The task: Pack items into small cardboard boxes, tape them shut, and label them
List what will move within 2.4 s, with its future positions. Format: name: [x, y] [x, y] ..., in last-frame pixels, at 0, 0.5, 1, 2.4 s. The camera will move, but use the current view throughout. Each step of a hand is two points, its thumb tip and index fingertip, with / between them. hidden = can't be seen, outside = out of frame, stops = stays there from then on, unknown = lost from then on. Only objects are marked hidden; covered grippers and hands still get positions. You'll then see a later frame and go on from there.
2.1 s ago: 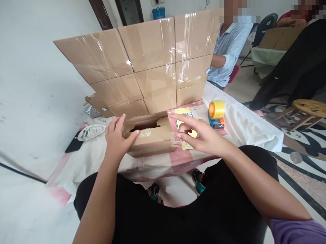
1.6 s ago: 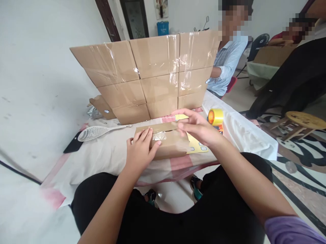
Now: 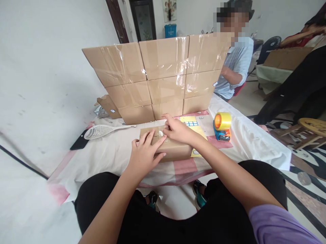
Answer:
left hand: [163, 152]/[165, 137] [163, 152]/[165, 138] [164, 152]/[168, 140] [163, 152]/[170, 143]
right hand: [164, 130]/[160, 119] [165, 129]/[162, 118] [161, 131]/[167, 129] [180, 139]/[177, 123]

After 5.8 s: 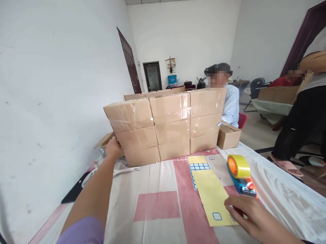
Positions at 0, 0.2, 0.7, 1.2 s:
small cardboard box with torn, taped flaps: [108, 142] [96, 135] [137, 208] [170, 216]
left hand: [122, 140]/[119, 139] [94, 142]/[92, 142] [88, 242]/[93, 237] [135, 235]/[135, 226]
right hand: [227, 206]/[233, 217] [232, 208]/[236, 218] [209, 231]/[200, 200] [195, 242]/[187, 222]

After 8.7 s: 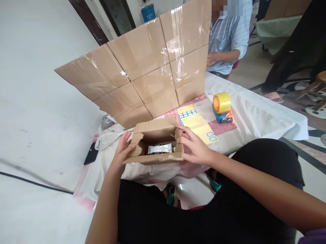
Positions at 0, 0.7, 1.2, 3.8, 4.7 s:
blue and orange tape dispenser with yellow roll: [222, 108] [222, 108] [222, 108] [215, 118] [210, 122]
left hand: [134, 143]/[129, 130] [136, 143]/[134, 134] [163, 153]/[163, 138] [175, 132]/[167, 125] [203, 138]/[204, 138]
right hand: [177, 155]/[177, 145] [179, 145]/[179, 122] [186, 132]/[183, 119] [236, 99]/[216, 115] [230, 105]/[214, 120]

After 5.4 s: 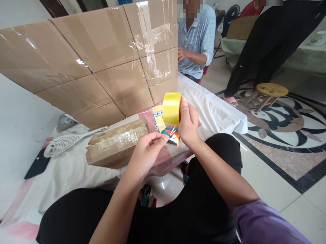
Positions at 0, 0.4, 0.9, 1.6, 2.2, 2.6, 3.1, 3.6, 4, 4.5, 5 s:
blue and orange tape dispenser with yellow roll: [172, 117] [174, 117] [182, 113] [187, 111] [189, 108] [190, 108] [189, 111] [187, 111] [187, 110] [190, 110] [191, 109]
left hand: [169, 136]/[167, 144] [173, 138]/[169, 147] [178, 143]/[174, 151] [180, 149]/[178, 154] [182, 154]/[179, 152] [186, 153]/[171, 136] [186, 152]/[182, 147] [181, 152]/[180, 147] [182, 153]/[182, 146] [183, 152]/[182, 146] [185, 155]/[184, 148]
right hand: [186, 99]/[181, 116] [190, 96]/[186, 115] [198, 92]/[190, 108] [205, 87]/[195, 104] [207, 87]/[201, 106] [207, 87]/[200, 106] [209, 87]/[196, 103] [188, 96]/[186, 99] [183, 98]/[185, 100] [186, 100]/[189, 97] [187, 99]/[190, 97]

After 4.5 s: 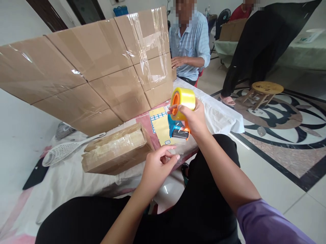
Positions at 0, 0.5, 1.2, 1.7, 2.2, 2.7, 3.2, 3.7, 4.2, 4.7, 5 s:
blue and orange tape dispenser with yellow roll: [181, 113] [183, 112] [182, 112] [177, 117] [172, 124] [171, 128] [171, 129] [171, 130] [172, 129] stops
left hand: [178, 156]/[177, 149] [180, 158]/[179, 151] [180, 161]/[178, 162] [173, 150]/[174, 149] [170, 152]/[170, 159] [171, 150]/[167, 163] [169, 150]/[159, 167] [171, 153]/[163, 164] [171, 153]/[159, 166] [170, 153]/[158, 167] [165, 151]/[165, 163]
right hand: [176, 104]/[180, 100] [177, 103]/[181, 100] [175, 105]/[181, 101] [172, 103]/[174, 104] [167, 104]/[169, 112] [166, 106]/[167, 117] [170, 103]/[167, 117] [168, 106]/[166, 117] [172, 101]/[170, 115] stops

